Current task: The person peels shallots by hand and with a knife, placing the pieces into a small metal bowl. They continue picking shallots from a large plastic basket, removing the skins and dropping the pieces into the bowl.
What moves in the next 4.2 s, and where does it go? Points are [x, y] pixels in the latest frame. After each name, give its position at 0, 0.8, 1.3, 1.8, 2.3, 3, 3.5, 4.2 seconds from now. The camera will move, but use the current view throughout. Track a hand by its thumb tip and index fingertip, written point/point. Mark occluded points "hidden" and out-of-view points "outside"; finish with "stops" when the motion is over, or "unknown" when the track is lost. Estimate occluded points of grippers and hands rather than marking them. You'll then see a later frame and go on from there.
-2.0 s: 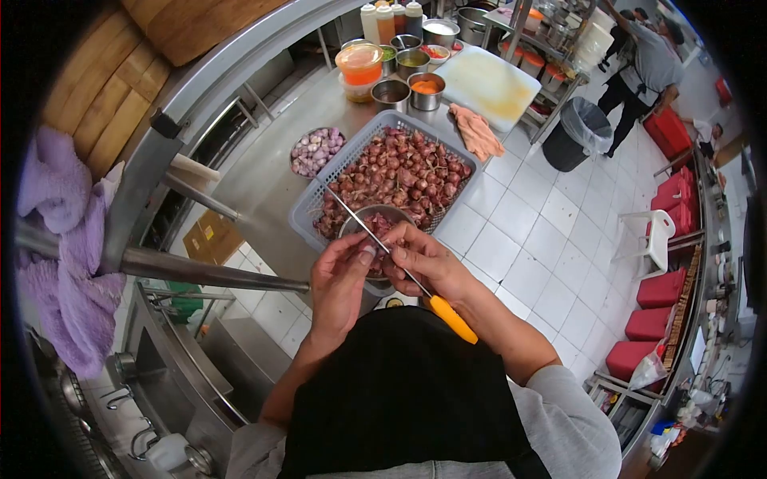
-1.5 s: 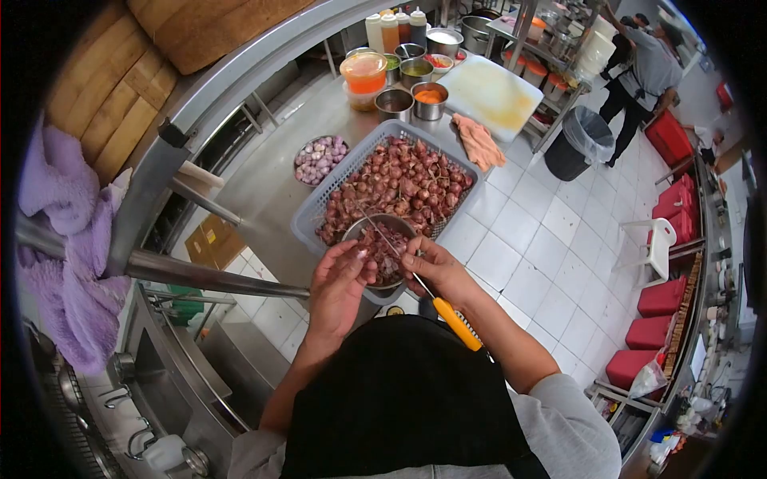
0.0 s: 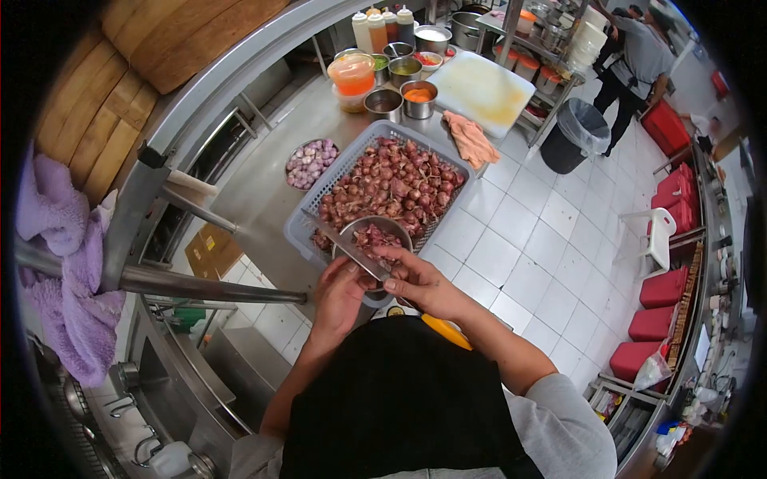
yellow-handled knife: [386, 279] [379, 288] [391, 283] [394, 263] [388, 279] [373, 284] [390, 279] [377, 281]
small shallot: [363, 275] [361, 288] [366, 268] [357, 268] [354, 262] [353, 279] [359, 269] [353, 272]
right hand: [388, 285]/[376, 254] [373, 298]/[374, 262] [383, 266]/[380, 264] [388, 247]/[388, 249] [382, 272]/[377, 257] [375, 296]/[366, 265] [393, 272]/[374, 264] [378, 293]/[366, 257]

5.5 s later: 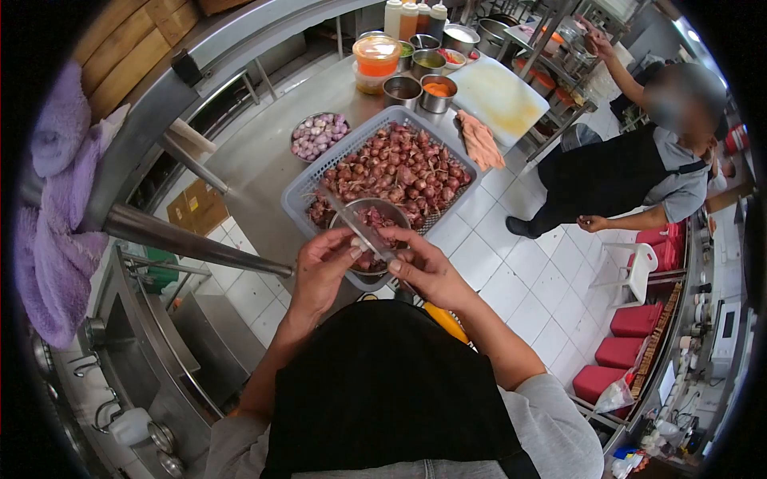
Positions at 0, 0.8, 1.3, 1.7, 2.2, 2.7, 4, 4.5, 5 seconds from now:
yellow-handled knife: [393, 262] [400, 258] [381, 266] [405, 271] [383, 267] [388, 266] [391, 261] [385, 268] [415, 265]
right hand: [390, 265]/[382, 233] [398, 258]/[388, 228] [379, 281]/[374, 240] [397, 252]/[377, 235] [380, 279]/[374, 236] [385, 274]/[377, 236] [391, 271]/[381, 232] [382, 282]/[371, 239] [405, 250]/[385, 228]

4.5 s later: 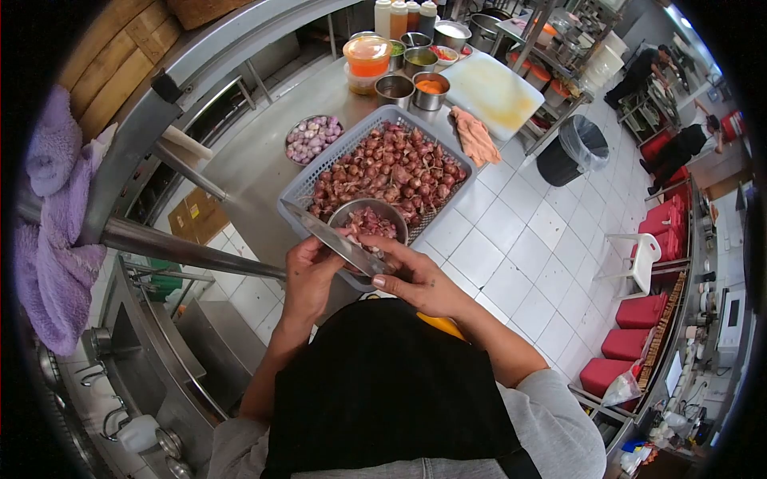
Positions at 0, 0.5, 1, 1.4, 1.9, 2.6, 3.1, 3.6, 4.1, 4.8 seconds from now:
yellow-handled knife: [378, 268] [409, 265] [403, 268] [396, 261] [388, 267] [404, 278] [387, 271] [396, 264] [390, 264] [423, 265]
small shallot: [344, 253] [348, 241] [355, 243] [354, 245] [354, 247] [356, 244] [349, 252] [353, 248] [303, 177] hidden
left hand: [346, 250]/[348, 229] [341, 248]/[346, 229] [351, 247]/[353, 228] [356, 249]/[355, 230] [354, 248]/[358, 226] [354, 251]/[354, 229] [351, 252]/[352, 232] [348, 255]/[348, 236] [302, 180]/[298, 171] [295, 152]/[291, 145]
right hand: [375, 282]/[363, 240] [397, 250]/[378, 228] [397, 260]/[387, 232] [395, 263]/[390, 227] [387, 285]/[379, 238] [395, 271]/[376, 243] [385, 284]/[374, 241] [393, 263]/[381, 235] [388, 264]/[382, 239] [425, 268]/[417, 253]

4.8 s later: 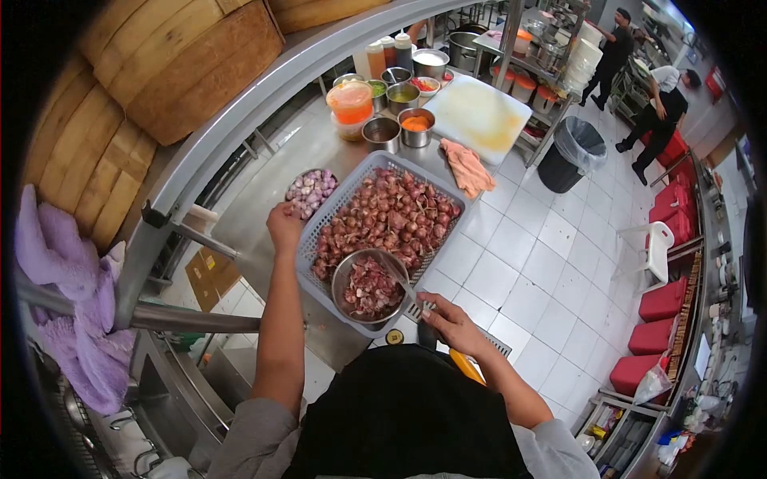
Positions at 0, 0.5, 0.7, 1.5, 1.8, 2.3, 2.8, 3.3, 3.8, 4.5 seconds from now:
yellow-handled knife: [423, 309] [445, 303] [452, 304] [459, 316] [457, 316] [389, 316] [372, 320] [372, 313] [386, 312] [387, 318]
small shallot: hidden hidden hidden [384, 174] [367, 192] [364, 308] [354, 316] [362, 315] [366, 304] [362, 309]
left hand: [294, 210]/[290, 204] [367, 276]/[369, 268] [359, 228]/[360, 218] [395, 188]/[395, 180] [381, 194]/[375, 186] [359, 297]/[362, 282] [353, 306]/[351, 290] [362, 309]/[361, 295] [357, 305]/[359, 292] [350, 304]/[354, 289]
right hand: [425, 313]/[418, 298] [443, 300]/[436, 286] [450, 304]/[442, 287] [460, 322]/[453, 305] [458, 321]/[451, 305] [388, 326]/[385, 293] [373, 332]/[369, 296] [372, 321]/[377, 300] [384, 295]/[379, 305] [384, 321]/[377, 296]

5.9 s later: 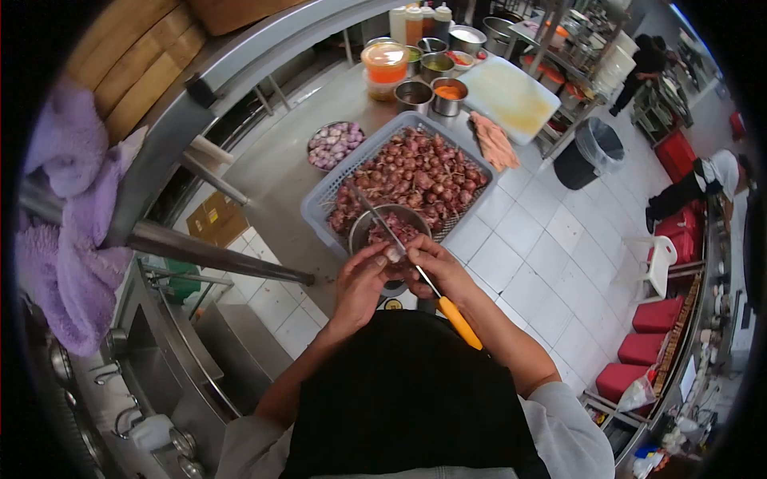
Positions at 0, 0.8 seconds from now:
right hand: [412, 250]/[410, 254] [403, 269]/[401, 242]

